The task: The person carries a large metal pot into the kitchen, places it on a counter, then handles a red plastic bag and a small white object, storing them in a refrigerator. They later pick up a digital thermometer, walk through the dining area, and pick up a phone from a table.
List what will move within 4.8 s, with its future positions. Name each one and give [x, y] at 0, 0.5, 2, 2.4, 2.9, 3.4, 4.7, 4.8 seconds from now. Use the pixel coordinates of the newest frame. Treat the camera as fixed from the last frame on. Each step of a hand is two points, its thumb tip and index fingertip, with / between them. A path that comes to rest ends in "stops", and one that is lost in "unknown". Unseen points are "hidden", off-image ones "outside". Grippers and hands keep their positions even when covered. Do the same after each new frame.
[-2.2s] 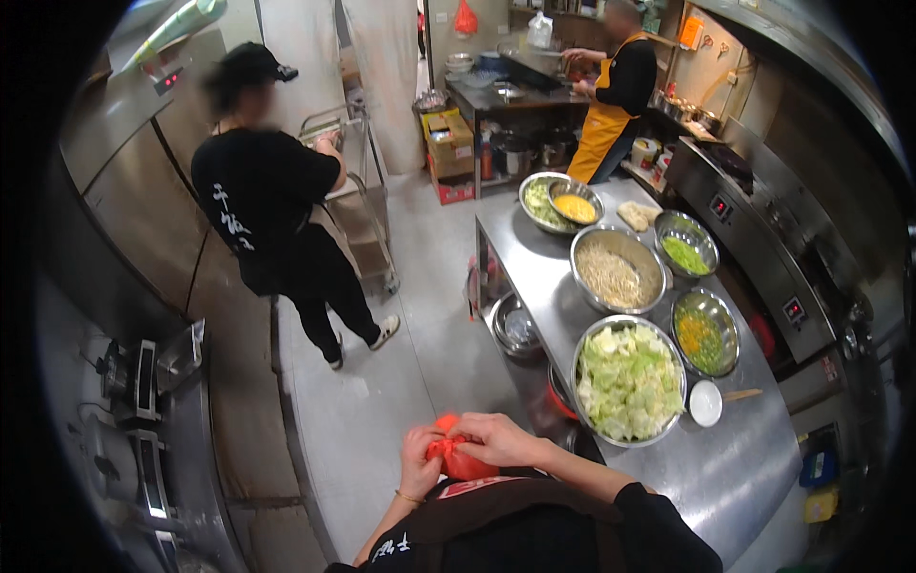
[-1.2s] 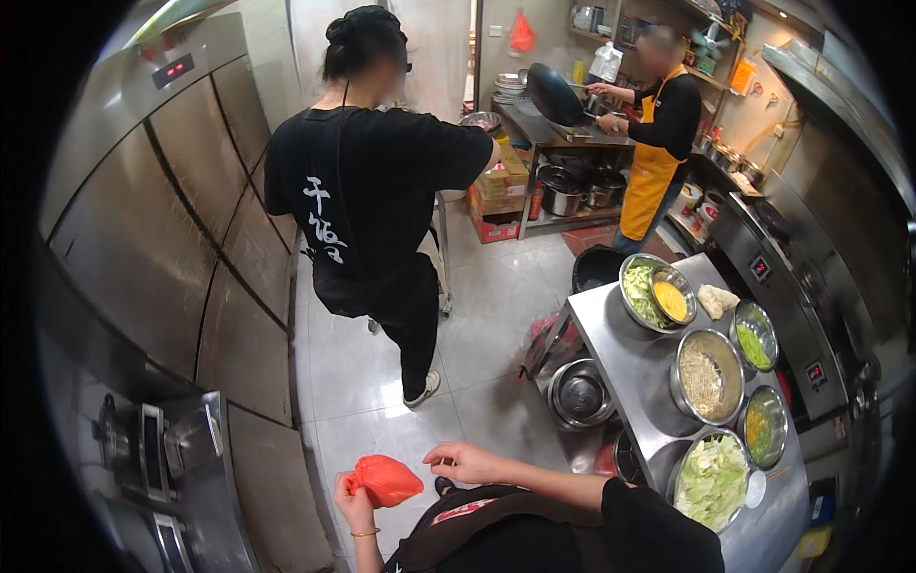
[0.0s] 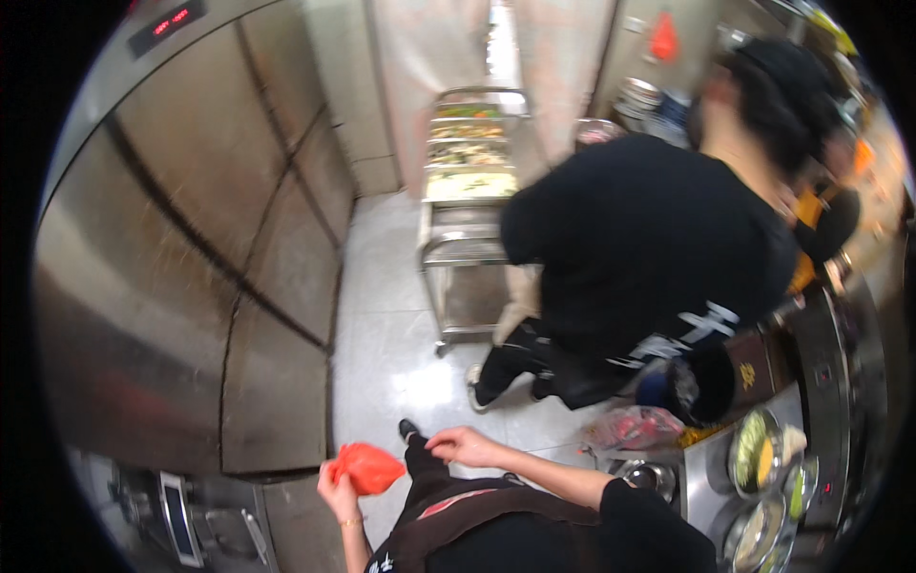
red plastic bag: [368, 468] [305, 359] [300, 208] [305, 194] [279, 194] [307, 162] [322, 154] [323, 153]
piece of black wood ear mushroom: hidden hidden hidden hidden hidden hidden [439, 145] [429, 124]
left hand: [343, 478]/[343, 468] [284, 365]/[283, 357] [286, 208]/[287, 203] [291, 197]/[292, 192] [265, 197]/[267, 193] [294, 159]/[296, 155] [309, 151]/[312, 147] [310, 151]/[312, 147]
right hand: [434, 452]/[427, 449] [376, 370]/[377, 373] [321, 204]/[323, 207] [323, 177]/[322, 182] [287, 173]/[286, 177] [414, 151]/[414, 152] [444, 144]/[444, 145] [432, 125]/[433, 124]

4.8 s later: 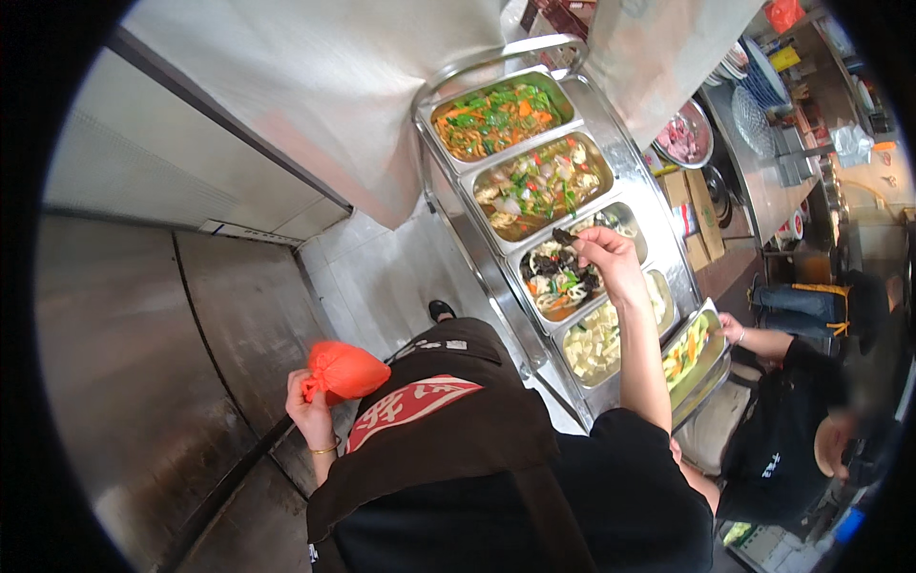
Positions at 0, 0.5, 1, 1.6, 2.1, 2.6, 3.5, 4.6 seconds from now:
red plastic bag: [345, 371] [335, 385] [307, 439] [304, 467] [311, 472] [329, 474] [289, 425] [140, 407]
stainless steel refrigerator door: [129, 380] [129, 380] [129, 380] [129, 380] [105, 392] [85, 392] [158, 154] [168, 137]
left hand: [320, 388]/[315, 378] [324, 406]/[315, 395] [307, 455]/[298, 451] [304, 480]/[297, 477] [310, 485]/[303, 483] [331, 487]/[322, 486] [281, 440]/[273, 436] [135, 413]/[133, 430]
right hand: [578, 245]/[578, 241] outside outside [216, 514]/[205, 516] [222, 503]/[214, 499] [235, 504]/[229, 499] [367, 381]/[361, 379] [373, 367]/[362, 322]

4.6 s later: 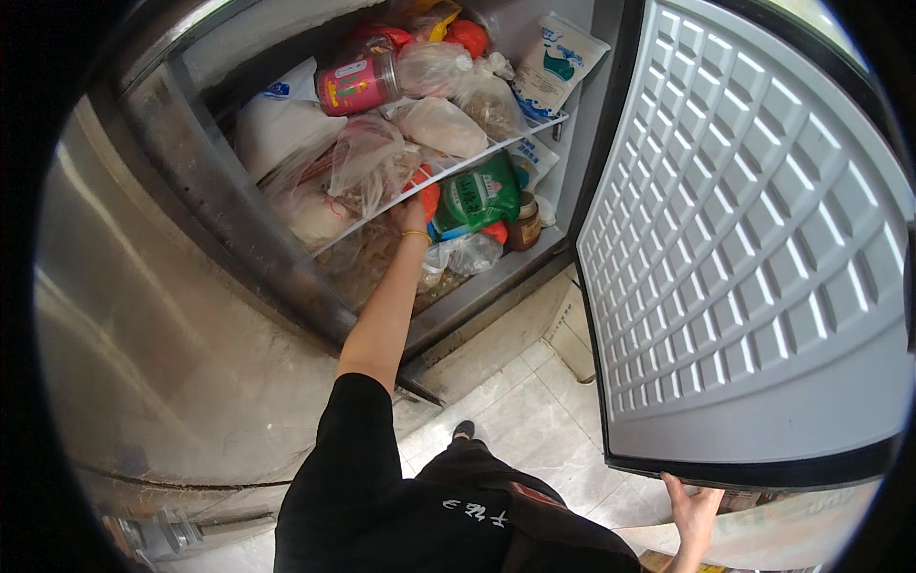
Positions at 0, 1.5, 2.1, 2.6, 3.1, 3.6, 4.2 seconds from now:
red plastic bag: [422, 191] [506, 209] [490, 50] [487, 40] [484, 35] hidden hidden
stainless steel refrigerator door: [744, 251] [742, 233] [745, 244] [745, 222] [730, 214] [611, 212] [628, 393]
left hand: [415, 183]/[390, 176] [473, 192]/[466, 182] [489, 31]/[476, 25] [501, 76]/[494, 36] [512, 90]/[496, 51] [572, 529]/[556, 519] [636, 545]/[632, 539]
right hand: [666, 482]/[696, 460] [669, 480]/[694, 457] [660, 478]/[675, 459] [658, 477]/[667, 462] [651, 470]/[654, 456] [591, 446]/[586, 434] [630, 492]/[630, 487]

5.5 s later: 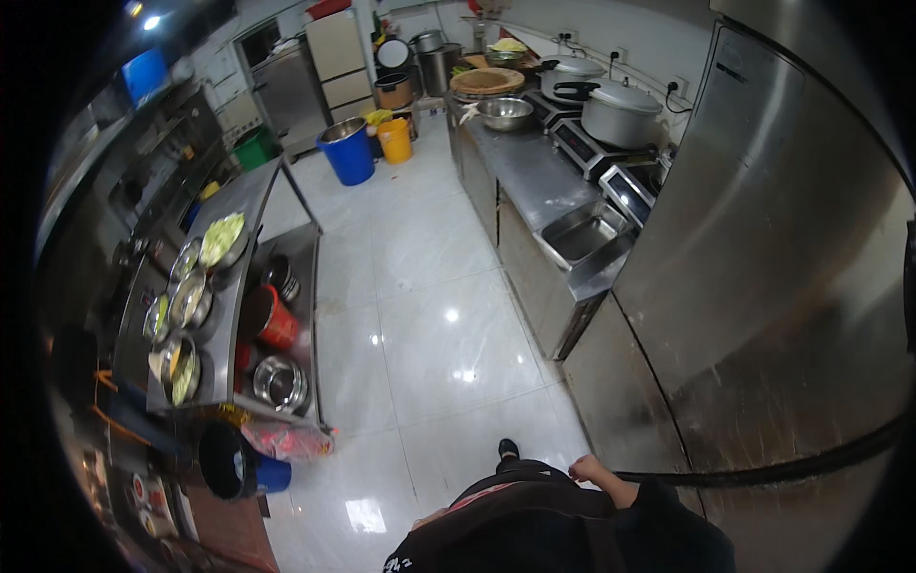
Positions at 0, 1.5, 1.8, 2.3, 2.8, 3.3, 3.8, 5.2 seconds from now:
left hand: [457, 511]/[460, 510] [390, 305]/[389, 314] [389, 292]/[386, 299] [339, 226]/[337, 234] [295, 199]/[288, 206] [290, 217]/[291, 225] [302, 169]/[305, 173] [267, 169]/[267, 176]
right hand: [568, 471]/[570, 474] [477, 278]/[478, 281] [457, 219]/[457, 223] [435, 219]/[436, 224] [410, 174]/[411, 177] [374, 149]/[375, 153] [373, 162]/[376, 165] [319, 156]/[321, 157]

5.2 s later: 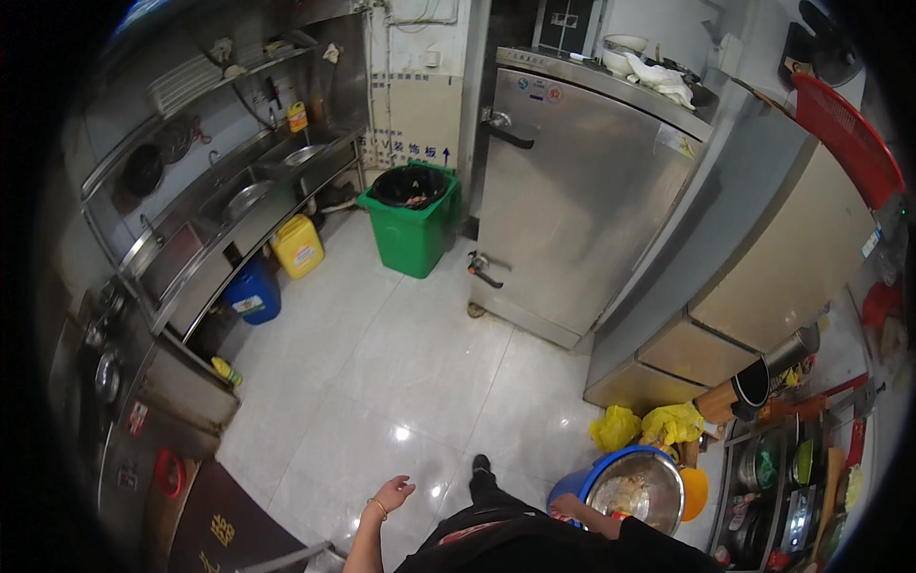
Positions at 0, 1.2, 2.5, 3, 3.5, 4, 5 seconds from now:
white digital timer with blue buttons: hidden [551, 43] [426, 38] [427, 53] [432, 52] [483, 20] [590, 49]
left hand: [413, 487]/[406, 480] [387, 314]/[386, 315] [422, 77]/[436, 68] [433, 76]/[442, 65] [435, 73]/[447, 62] [488, 30]/[499, 23] [614, 67]/[620, 69]
right hand: [545, 508]/[548, 515] [550, 89]/[554, 90] [450, 68]/[444, 41] [439, 84]/[442, 56] [459, 106]/[469, 82] [492, 154]/[505, 141] [511, 236]/[523, 244]

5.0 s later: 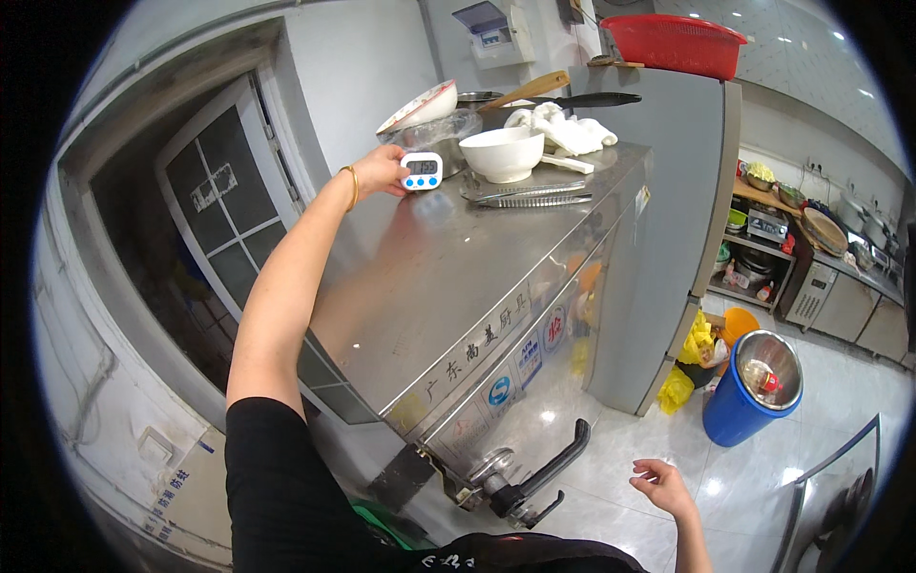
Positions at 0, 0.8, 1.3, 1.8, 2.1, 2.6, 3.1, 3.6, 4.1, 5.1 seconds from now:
left hand: [410, 174]/[412, 168] [383, 167]/[379, 165] unknown
right hand: [632, 482]/[636, 467] [610, 486]/[615, 471] [613, 513]/[619, 498] [674, 568]/[675, 559] outside [746, 537]/[740, 538] [755, 553]/[749, 556] [850, 433]/[847, 437] [832, 434]/[828, 439] [880, 414]/[877, 417]

